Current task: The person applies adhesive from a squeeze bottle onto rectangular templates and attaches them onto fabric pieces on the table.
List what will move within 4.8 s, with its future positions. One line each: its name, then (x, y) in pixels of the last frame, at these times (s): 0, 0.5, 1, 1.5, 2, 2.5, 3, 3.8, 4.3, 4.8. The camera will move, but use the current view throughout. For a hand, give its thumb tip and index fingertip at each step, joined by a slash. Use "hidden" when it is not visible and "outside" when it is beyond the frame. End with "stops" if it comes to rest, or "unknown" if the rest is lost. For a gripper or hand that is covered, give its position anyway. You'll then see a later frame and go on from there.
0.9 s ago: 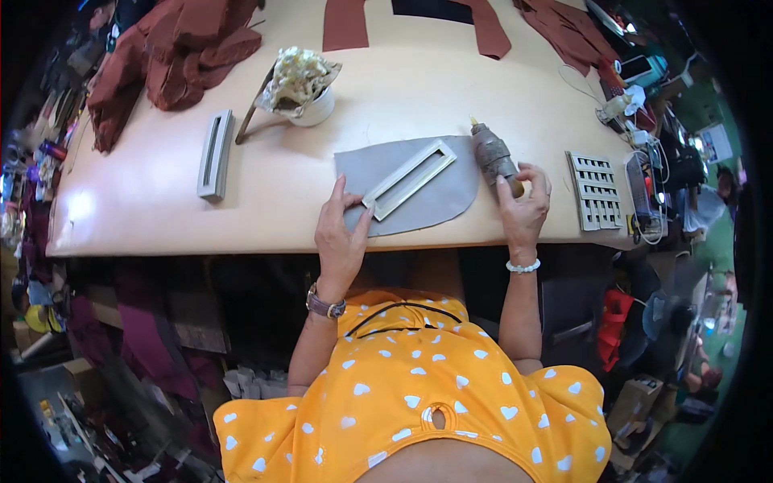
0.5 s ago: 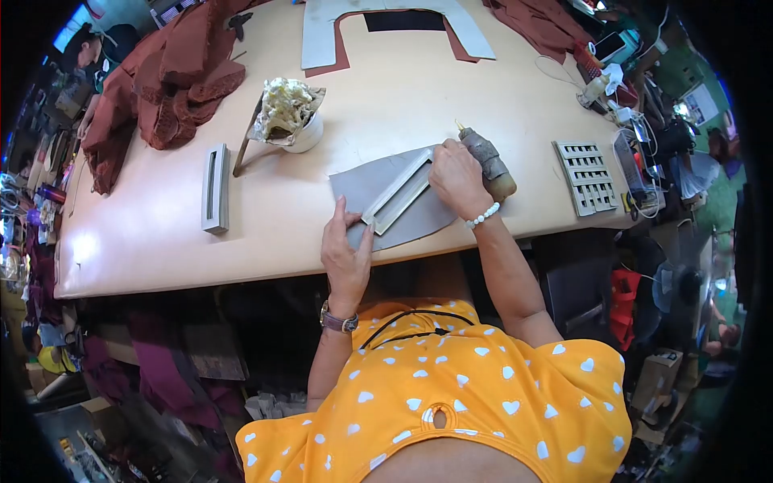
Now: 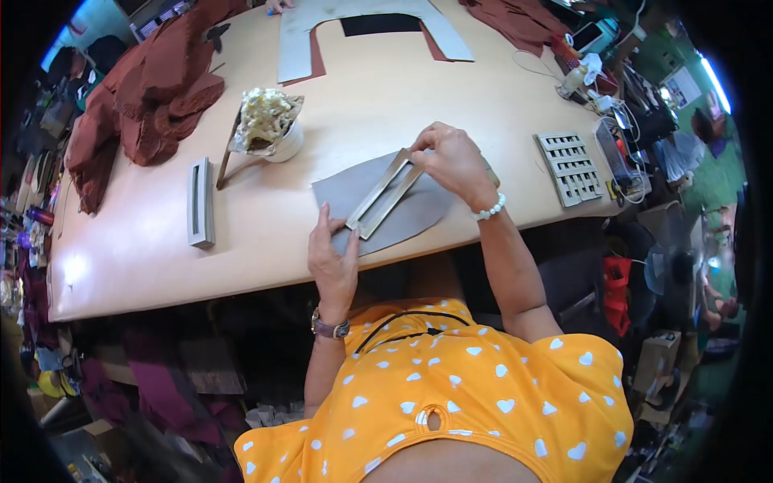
thin gray slotted rectangular template: (385, 193) (574, 167) (578, 193) stops
left hand: (353, 234)/(324, 204) (350, 236)/(326, 205) (346, 231)/(324, 203) (268, 239)/(294, 239) unknown
right hand: (417, 151)/(417, 151) (603, 149)/(601, 151) (608, 181)/(605, 183) (589, 137)/(565, 157) unknown

